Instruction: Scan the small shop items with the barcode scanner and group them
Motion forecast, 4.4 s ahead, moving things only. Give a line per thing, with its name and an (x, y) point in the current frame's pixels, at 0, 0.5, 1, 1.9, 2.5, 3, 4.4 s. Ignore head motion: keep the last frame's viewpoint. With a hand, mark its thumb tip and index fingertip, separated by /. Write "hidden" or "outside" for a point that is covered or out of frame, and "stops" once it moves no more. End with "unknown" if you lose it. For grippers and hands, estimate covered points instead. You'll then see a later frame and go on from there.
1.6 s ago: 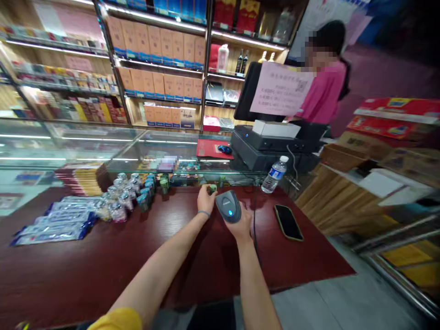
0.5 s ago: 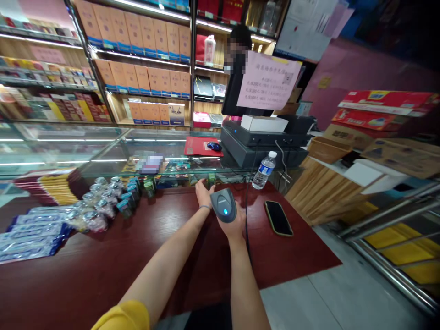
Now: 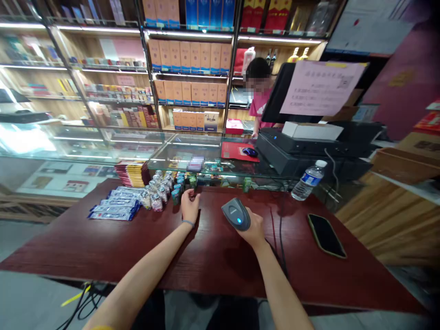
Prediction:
gray barcode scanner: (236, 214) (232, 215) (233, 216) (217, 230) (241, 211) (273, 208) (239, 215)
small green gum pack: (193, 182) (193, 183) (195, 186) (189, 199) (208, 199) (246, 191) (248, 186)
left hand: (199, 194)/(194, 191) (199, 187)/(189, 180) (199, 187)/(193, 183) (189, 196)/(190, 194) (212, 205)/(207, 199) (249, 194)/(243, 192) (202, 187)/(189, 175)
right hand: (236, 219)/(238, 211) (233, 219)/(234, 213) (234, 222)/(234, 212) (224, 235)/(221, 225) (240, 214)/(243, 207) (264, 210)/(274, 205) (238, 217)/(241, 212)

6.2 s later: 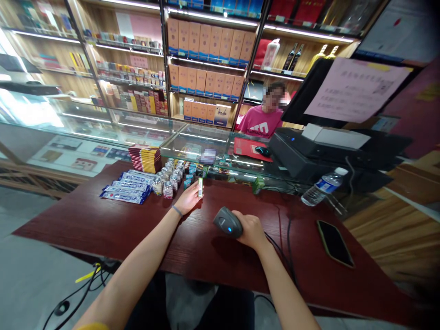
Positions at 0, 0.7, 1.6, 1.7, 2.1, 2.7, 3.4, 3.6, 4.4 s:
gray barcode scanner: (228, 223) (262, 210) (283, 212) (283, 212) (280, 211) (259, 211) (249, 212) (250, 212) (225, 222)
small green gum pack: (201, 187) (224, 189) (260, 191) stops
left hand: (200, 184)/(201, 181) (228, 194)/(221, 188) (262, 193)/(258, 190) (263, 193)/(258, 189) (261, 194)/(255, 187) (215, 181)/(208, 174) (209, 173)/(205, 167) (213, 177)/(207, 171) unknown
right hand: (234, 228)/(231, 214) (259, 212)/(265, 206) (275, 212)/(284, 208) (274, 211)/(284, 207) (273, 212)/(281, 207) (256, 213)/(261, 207) (250, 215)/(252, 206) (250, 214)/(252, 207) (233, 229)/(230, 219)

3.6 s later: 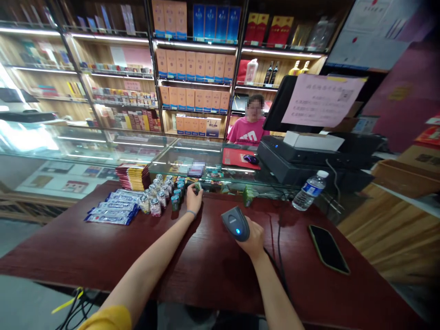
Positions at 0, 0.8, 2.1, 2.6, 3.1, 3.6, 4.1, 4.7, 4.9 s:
gray barcode scanner: (235, 224) (213, 237) (270, 220) (276, 221) (272, 219) (243, 221) (218, 232) stops
small green gum pack: (197, 187) hidden (242, 207) (250, 204) stops
small blue-green gum pack: (175, 203) (175, 203) (175, 203) (175, 203) (175, 203) (175, 203) (175, 203) (174, 201) (185, 203)
right hand: (235, 227)/(237, 218) (221, 243)/(218, 233) (264, 222)/(273, 217) (269, 222)/(280, 216) (265, 222)/(276, 216) (238, 225)/(244, 220) (219, 234)/(221, 224) stops

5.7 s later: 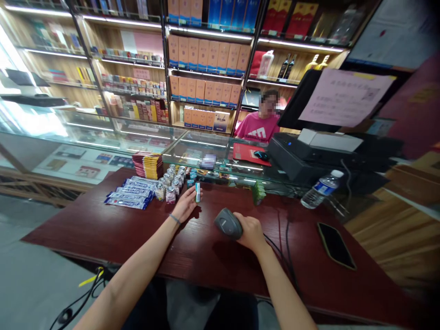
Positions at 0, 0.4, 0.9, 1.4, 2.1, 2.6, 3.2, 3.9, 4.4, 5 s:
gray barcode scanner: (228, 224) (256, 213) (282, 213) (283, 213) (281, 214) (272, 212) (234, 221) (238, 219) (227, 225) (232, 221)
small blue-green gum pack: (198, 192) (218, 195) (252, 200) (252, 187) stops
small blue-green gum pack: hidden (191, 185) (191, 185) (191, 185) (191, 185) (191, 185) (190, 186) (191, 185) (198, 189) (200, 188)
left hand: (197, 192)/(198, 187) (221, 199)/(217, 192) (255, 206)/(252, 200) (253, 191)/(251, 186) (251, 188)/(249, 184) (236, 193)/(232, 187) (194, 191)/(189, 183) (194, 188)/(190, 183) (197, 186)/(200, 184) (198, 186)/(201, 184)
right hand: (234, 228)/(232, 214) (254, 217)/(258, 211) (275, 216)/(285, 211) (277, 216)/(286, 211) (276, 216)/(283, 210) (266, 216)/(273, 211) (238, 224)/(237, 215) (241, 221)/(240, 211) (235, 227)/(231, 214) (239, 225)/(236, 212)

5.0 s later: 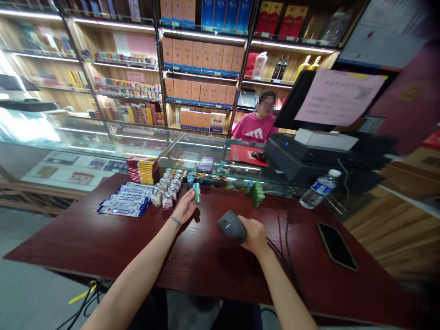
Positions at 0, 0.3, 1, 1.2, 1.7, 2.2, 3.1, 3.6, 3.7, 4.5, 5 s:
gray barcode scanner: (232, 226) (250, 218) (272, 215) (273, 215) (272, 215) (269, 214) (238, 222) (238, 222) (238, 223) (227, 229) (249, 220)
small blue-green gum pack: (197, 192) (209, 194) (250, 190) stops
small blue-green gum pack: (190, 181) (190, 181) (190, 181) (190, 181) (190, 181) (190, 181) (190, 181) (191, 181) (193, 184) (194, 191) (218, 192)
left hand: (196, 190)/(199, 189) (212, 196)/(208, 192) (249, 194)/(248, 190) (250, 192)/(249, 189) (248, 191)/(246, 188) (240, 194)/(237, 187) (193, 188)/(187, 181) (193, 187)/(190, 185) (195, 188)/(193, 185) (192, 189)/(196, 190) (218, 194)/(214, 191)
right hand: (239, 230)/(235, 217) (250, 221)/(253, 212) (269, 218)/(276, 209) (270, 216)/(278, 208) (270, 216)/(276, 209) (266, 217)/(273, 210) (240, 226)/(241, 216) (239, 226)/(241, 216) (239, 226)/(241, 215) (235, 234)/(231, 222) (250, 223)/(252, 213)

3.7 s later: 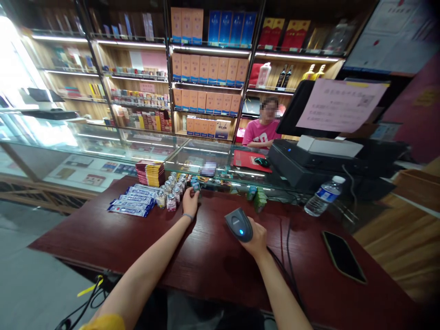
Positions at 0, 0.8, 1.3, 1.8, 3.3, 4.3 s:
gray barcode scanner: (239, 225) (228, 232) (249, 223) (267, 220) (244, 225) (244, 225)
small blue-green gum pack: (196, 187) (197, 193) (219, 195) (249, 196) stops
left hand: (198, 191)/(196, 188) (195, 192)/(199, 193) (220, 198)/(217, 194) (249, 200)/(246, 196) (198, 193)/(193, 184) (201, 190)/(199, 188)
right hand: (239, 229)/(242, 218) (235, 237)/(232, 224) (250, 226)/(252, 216) (265, 223)/(270, 215) (246, 228)/(248, 219) (245, 229)/(247, 217)

